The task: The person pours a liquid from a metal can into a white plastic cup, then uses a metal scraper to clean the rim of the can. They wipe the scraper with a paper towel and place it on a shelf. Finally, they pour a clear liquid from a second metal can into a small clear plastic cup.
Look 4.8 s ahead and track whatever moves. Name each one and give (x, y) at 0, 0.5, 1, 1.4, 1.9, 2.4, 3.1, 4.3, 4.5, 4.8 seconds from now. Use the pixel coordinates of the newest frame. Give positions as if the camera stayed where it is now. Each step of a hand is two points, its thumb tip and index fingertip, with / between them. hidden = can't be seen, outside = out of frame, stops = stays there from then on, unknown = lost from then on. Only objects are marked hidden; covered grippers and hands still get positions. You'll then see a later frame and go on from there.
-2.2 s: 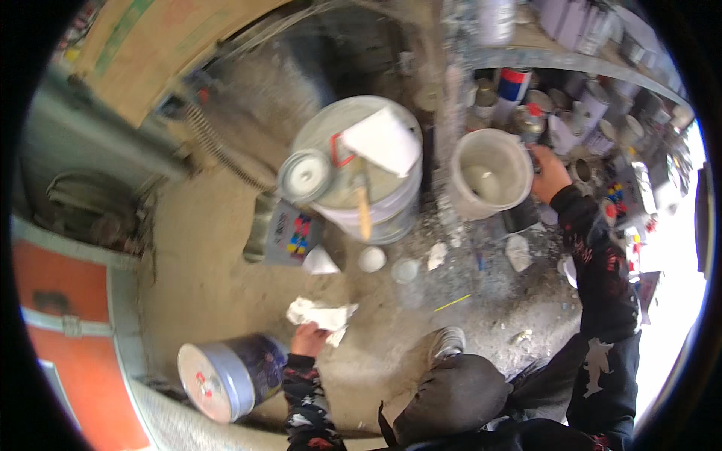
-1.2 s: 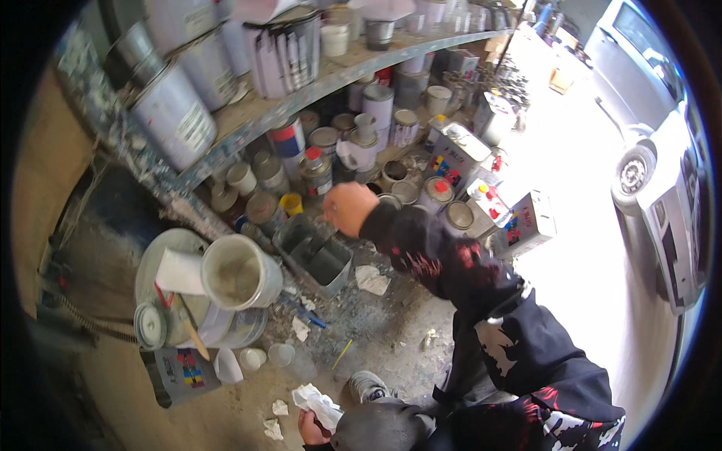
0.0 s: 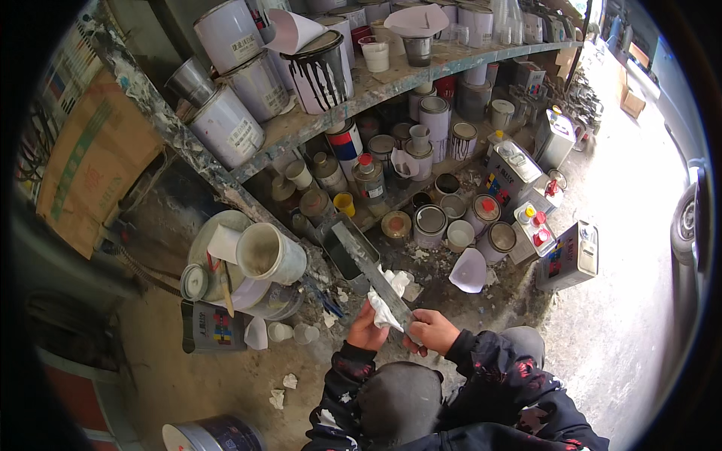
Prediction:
crumpled white paper towel: (384, 310) (388, 310) (389, 272) (383, 269) (377, 250) (382, 228) (389, 239) (384, 239) (389, 232) (350, 213)
long flat metal scraper: (377, 278) (373, 271) (379, 272) (381, 269) (393, 282) (419, 290) (460, 236) (436, 297) (447, 295) (471, 304)
left hand: (372, 308)/(381, 293) (377, 300)/(387, 300) (385, 265)/(390, 267) (372, 274)/(381, 263) (371, 251)/(376, 247) (374, 226)/(377, 226) (388, 245)/(386, 235) (374, 240)/(381, 231) (379, 232)/(385, 226) (339, 216)/(349, 209)
right hand: (410, 327)/(405, 331) (405, 325)/(404, 332) (403, 330)/(413, 340) (411, 327)/(421, 339) (421, 340)/(434, 349) (443, 347)/(454, 355) (498, 318)/(492, 306) (471, 358)/(481, 330) (488, 363)/(498, 336) (514, 369)/(527, 343)

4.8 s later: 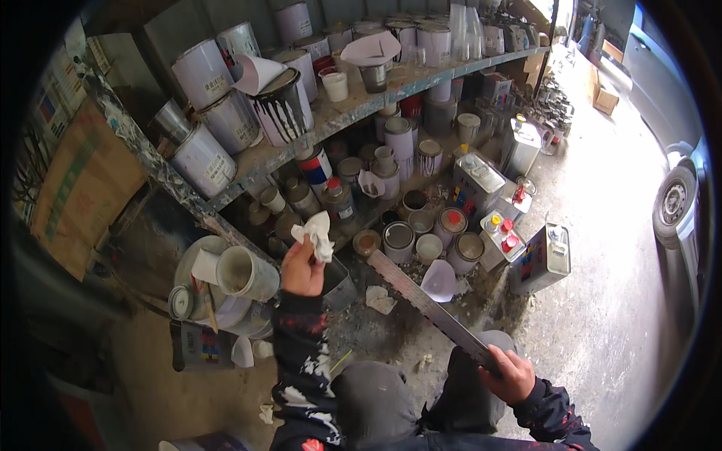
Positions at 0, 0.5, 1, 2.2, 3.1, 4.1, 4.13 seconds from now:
crumpled white paper towel: (315, 235) (389, 296) (347, 266) (355, 267) (346, 247) (318, 263) (327, 265)
long flat metal scraper: (433, 311) (389, 290) (411, 319) (405, 316) (409, 316) (421, 329) (421, 328)
left hand: (306, 237)/(314, 230) (380, 298)/(394, 289) (334, 266)/(347, 257) (340, 266)/(359, 255) (331, 242)/(348, 231) (314, 255)/(341, 250) (319, 255)/(347, 250)
right hand: (483, 370)/(491, 345) (451, 351)/(423, 347) (485, 370)/(451, 380) (450, 371)/(456, 347) (456, 374)/(464, 351) (478, 384)/(478, 362) (479, 384)/(479, 361)

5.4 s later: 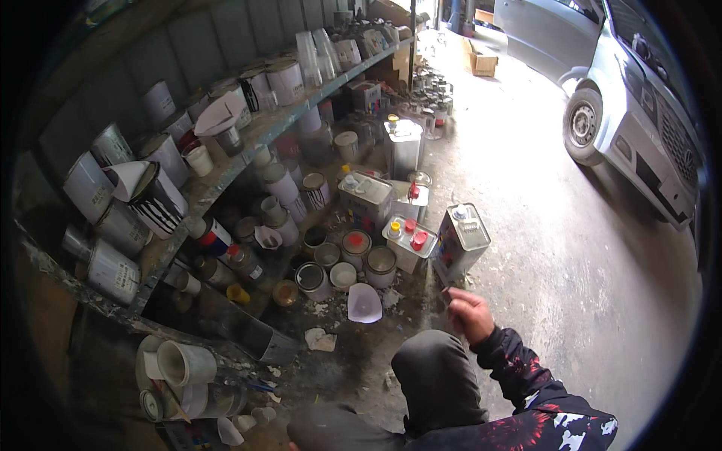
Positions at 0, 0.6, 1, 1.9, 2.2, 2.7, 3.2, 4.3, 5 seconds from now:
long flat metal scraper: (438, 276) (459, 266) (513, 256) (515, 256) (510, 254) (502, 261) (495, 257) (472, 263) hidden
white paper cone strainer: (363, 303) (363, 303) (360, 305) (356, 309) (304, 276) (221, 214) (227, 209) (236, 202) hidden
round white paint tin with dark lid: (312, 281) (312, 281) (312, 281) (312, 281) (312, 281) (312, 281) (312, 281) (309, 279) outside
left hand: (291, 447)/(286, 438) (317, 360)/(316, 358) (349, 323)/(349, 330) (346, 321)/(342, 321) (294, 283)/(290, 279) (218, 228)/(219, 231) (217, 225)/(211, 234) (315, 285)/(283, 254) outside
right hand: (454, 307)/(446, 297) (466, 343)/(464, 320) (505, 345)/(508, 322) (501, 349)/(508, 324) (495, 346)/(504, 322) (486, 337)/(499, 320) (478, 336)/(490, 316) (467, 329)/(477, 310) (561, 343)/(569, 339)

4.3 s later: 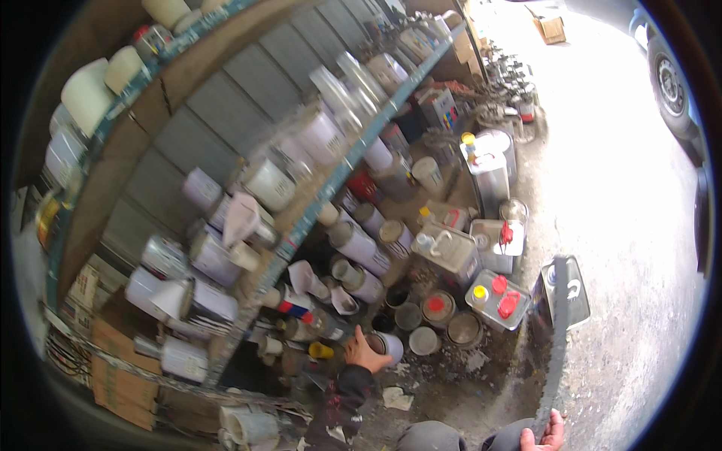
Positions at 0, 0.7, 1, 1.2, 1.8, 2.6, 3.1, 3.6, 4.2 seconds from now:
round white paint tin with dark lid: (384, 347) outside outside outside outside (264, 5) stops

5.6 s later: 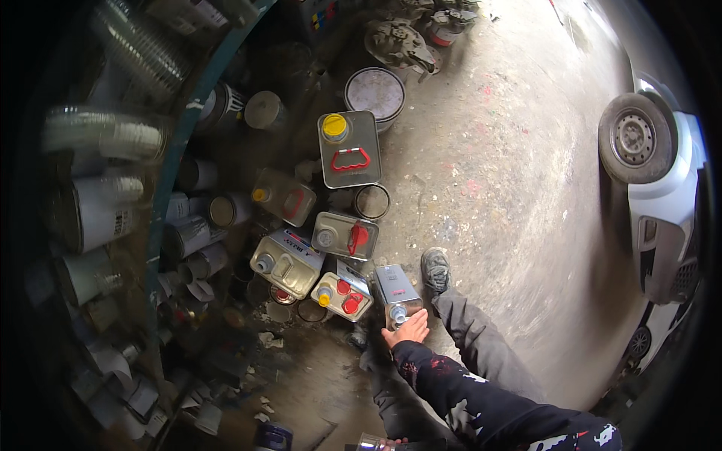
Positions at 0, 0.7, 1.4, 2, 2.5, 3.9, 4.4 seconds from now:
long flat metal scraper: hidden hidden hidden (323, 450) outside (311, 374) (294, 275)
rectangular metal can with white handle: (399, 298) (426, 173) (421, 145) stops
rectangular metal can with red handle: (350, 149) (350, 149) (354, 149) (369, 173) (414, 377) (399, 368) (399, 368)
yellow can cap: (334, 125) (334, 125) (334, 125) (365, 124) (445, 347) (412, 364) (412, 364)
small clear plastic cup: (372, 443) hidden hidden hidden outside (296, 375) (299, 408)
left hand: (389, 448)/(386, 441) (399, 444)/(395, 436) (407, 433)/(400, 425) (364, 450)/(353, 441) outside/(325, 448) (310, 388)/(299, 369) (314, 412)/(298, 402)
right hand: (382, 330)/(425, 309) (418, 189)/(456, 158) (363, 179)/(356, 162) (403, 215)/(386, 187) (452, 384)/(447, 376) (318, 367)/(326, 368) (277, 272)/(279, 277)

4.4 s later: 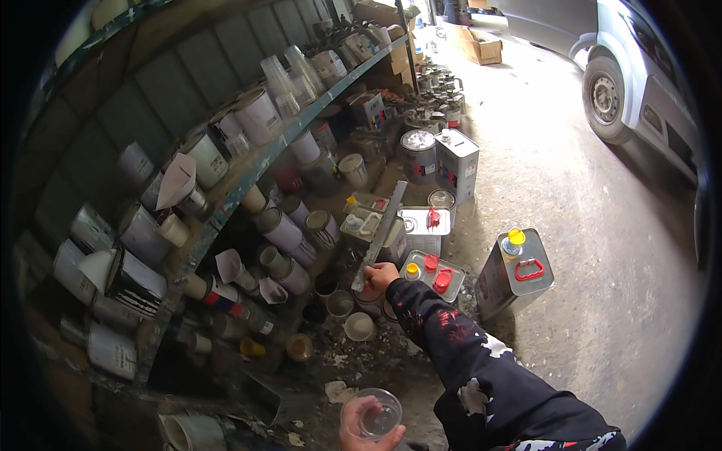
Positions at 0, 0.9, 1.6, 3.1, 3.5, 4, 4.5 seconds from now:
yellow can cap: (516, 237) (510, 234) (512, 233) (440, 215) (362, 214) (366, 222) (366, 222)
small clear plastic cup: (371, 415) (382, 398) (375, 407) (399, 388) (378, 416) (365, 385) (365, 394)
left hand: (399, 426)/(371, 398) (410, 415)/(384, 384) (405, 423)/(378, 393) (416, 405)/(390, 378) (400, 428)/(366, 401) (393, 400)/(368, 371) (396, 408)/(366, 380)
right hand: (363, 266)/(364, 275) (498, 236)/(518, 233) (506, 240)/(519, 224) (435, 225)/(443, 207) (361, 228)/(367, 211) (500, 339)/(538, 310) (491, 301)/(544, 285)

